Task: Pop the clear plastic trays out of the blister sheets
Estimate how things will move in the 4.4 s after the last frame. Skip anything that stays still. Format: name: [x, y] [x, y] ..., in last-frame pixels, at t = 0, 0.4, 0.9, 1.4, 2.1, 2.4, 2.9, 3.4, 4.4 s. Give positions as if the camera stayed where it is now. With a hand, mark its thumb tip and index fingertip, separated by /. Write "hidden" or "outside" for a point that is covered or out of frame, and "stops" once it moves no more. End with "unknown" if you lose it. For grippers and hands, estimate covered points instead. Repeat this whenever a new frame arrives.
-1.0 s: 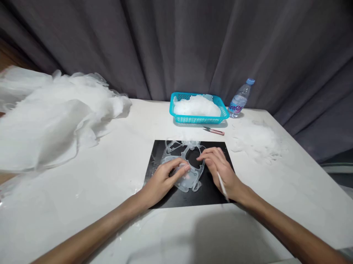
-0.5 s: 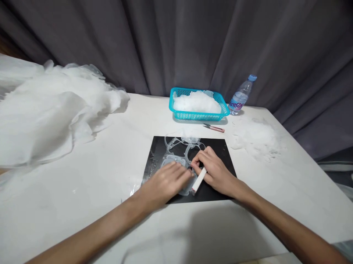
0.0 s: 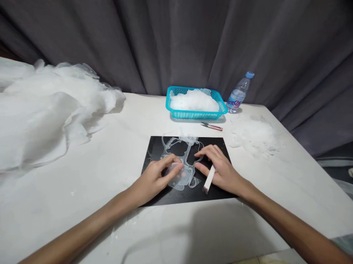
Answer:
white-handled craft knife: [210, 178] [213, 184] [208, 185] [213, 173] [219, 182] [217, 183] [217, 184] [211, 186] [216, 205]
clear plastic tray: [180, 175] [180, 172] [181, 176] [182, 178] [183, 181] [182, 183] [183, 184] [181, 186] [184, 177]
left hand: [182, 164]/[181, 170] [191, 175]/[179, 166] [195, 175]/[184, 171] [195, 178]/[185, 173] [194, 175]/[189, 178] [194, 182]/[188, 183] [194, 183]/[189, 177] [192, 181]/[186, 172] [188, 181]/[188, 177]
right hand: [196, 164]/[196, 160] [194, 172]/[193, 176] [195, 170]/[196, 175] [204, 166]/[203, 166] [197, 178]/[199, 183] [195, 182]/[196, 183] [195, 181]/[199, 184] [195, 177]/[198, 179] [196, 183]/[196, 183]

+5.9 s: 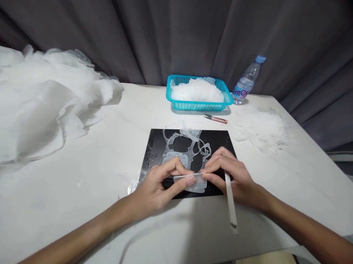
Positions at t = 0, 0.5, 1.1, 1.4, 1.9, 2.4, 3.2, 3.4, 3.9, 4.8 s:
white-handled craft knife: [231, 199] [228, 196] [218, 143] stops
pink thread snips: [216, 119] [216, 119] [216, 119] [217, 119] [219, 121] [207, 166] [203, 172] stops
clear plastic tray: [188, 176] [186, 180] [182, 176] [178, 175] [176, 176] [178, 174] [180, 181] stops
left hand: [190, 179]/[180, 184] [195, 179]/[189, 179] [192, 179]/[196, 178] [187, 176]/[191, 176] [186, 174]/[189, 177] [188, 173]/[188, 176] [188, 180]/[193, 180] stops
right hand: [203, 176]/[205, 178] [201, 178]/[204, 180] [218, 135]/[220, 134] [216, 120]/[217, 117] [226, 123]/[221, 124] [208, 164]/[210, 180] [208, 172]/[196, 168] stops

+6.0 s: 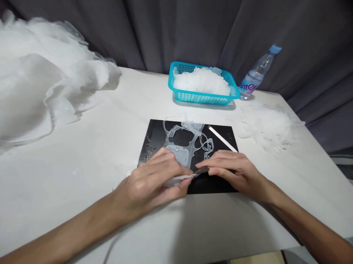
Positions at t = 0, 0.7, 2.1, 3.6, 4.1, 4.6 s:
white-handled craft knife: [223, 140] [223, 140] [223, 140] [217, 142] [242, 137] [213, 162]
pink thread snips: [206, 170] [226, 132] stops
clear plastic tray: [179, 154] [179, 154] [179, 154] [175, 148] stops
clear cut-out blister sheet frame: [191, 145] [191, 145] [191, 145] [188, 143] [188, 144] [186, 138]
left hand: [189, 179]/[194, 178] [190, 177]/[194, 179] [189, 179]/[194, 168] [174, 166]/[182, 158] [173, 172]/[179, 167] [165, 200]/[181, 167]
right hand: [208, 170]/[196, 169] [226, 137]/[216, 130] [203, 177]/[192, 176] [218, 152]/[223, 146] [224, 139]/[221, 141] [188, 164]/[183, 162]

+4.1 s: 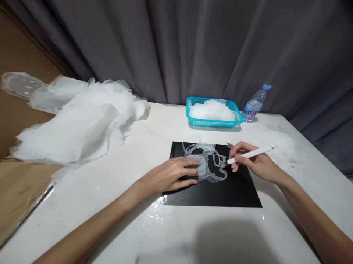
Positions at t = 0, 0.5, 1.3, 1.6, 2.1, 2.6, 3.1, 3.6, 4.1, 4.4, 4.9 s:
white-handled craft knife: [250, 154] [227, 175] [228, 181] [227, 182] [225, 181] [230, 180] [226, 181] [225, 181] [220, 190] [219, 192] [232, 164]
clear plastic tray: [196, 164] [195, 163] [196, 164] [196, 164] [196, 164] [197, 164] [197, 163] [197, 163] [196, 162] [195, 161] [201, 157]
left hand: [196, 183]/[199, 179] [190, 207]/[201, 179] [193, 202]/[200, 181] [194, 200]/[201, 181] [193, 199]/[202, 180] [192, 197]/[200, 180] [193, 197]/[201, 178] [193, 198]/[201, 178] [191, 189]/[201, 180] [195, 173]/[185, 181] [193, 170]/[191, 182]
right hand: [235, 155]/[233, 157] [208, 176]/[203, 174] [207, 181]/[203, 181] [207, 181]/[203, 182] [205, 180]/[200, 181] [211, 179]/[207, 179] [206, 180]/[203, 180] [207, 180]/[203, 180] [204, 180]/[198, 175] [202, 176]/[196, 168] [213, 154]/[206, 155]

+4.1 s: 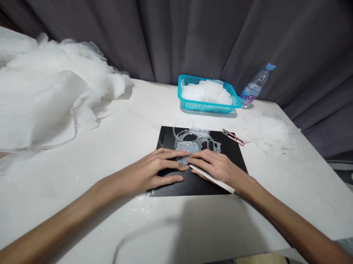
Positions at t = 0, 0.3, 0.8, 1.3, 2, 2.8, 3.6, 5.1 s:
white-handled craft knife: [212, 180] [212, 181] [228, 151] [250, 141] [205, 164] [196, 161] [197, 151] [205, 147]
clear plastic tray: [187, 150] [185, 149] [193, 145] [207, 132] [175, 163] [174, 171] [172, 160] [178, 167]
clear cut-out blister sheet frame: [198, 142] [198, 141] [198, 151] [199, 145] [189, 150] [186, 141] [187, 142] [196, 143]
left hand: [181, 180]/[192, 169] [186, 163]/[174, 171] [184, 159]/[181, 172] [182, 152]/[171, 173] [176, 156]/[179, 160] [181, 164]/[177, 167] [175, 148]/[169, 150] [186, 169]/[177, 163]
right hand: [195, 170]/[188, 164] [194, 166]/[187, 157] [206, 141]/[199, 142] [225, 129]/[218, 130] [194, 148]/[187, 153] [179, 158]/[187, 161] [186, 149]/[186, 150] [198, 151]/[197, 129]

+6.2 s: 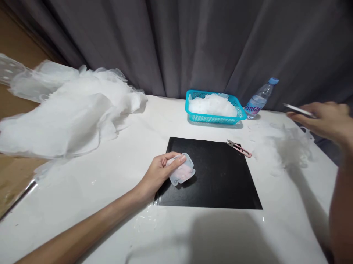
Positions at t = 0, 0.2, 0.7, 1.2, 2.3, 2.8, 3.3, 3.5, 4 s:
white-handled craft knife: [218, 148] [219, 145] [206, 187] [211, 188] [285, 121] [283, 122] [282, 123] [282, 122] [322, 95]
translucent whole blister sheet: hidden hidden hidden hidden [68, 123] [52, 120] [46, 112] [56, 109] [85, 75]
left hand: [187, 157]/[187, 163] [188, 157]/[187, 164] [188, 161]/[186, 169] [188, 163]/[188, 169] [169, 150]/[166, 148] [80, 114]/[58, 104] [44, 104]/[49, 100] [62, 98]/[67, 95] [62, 7]/[78, 18]

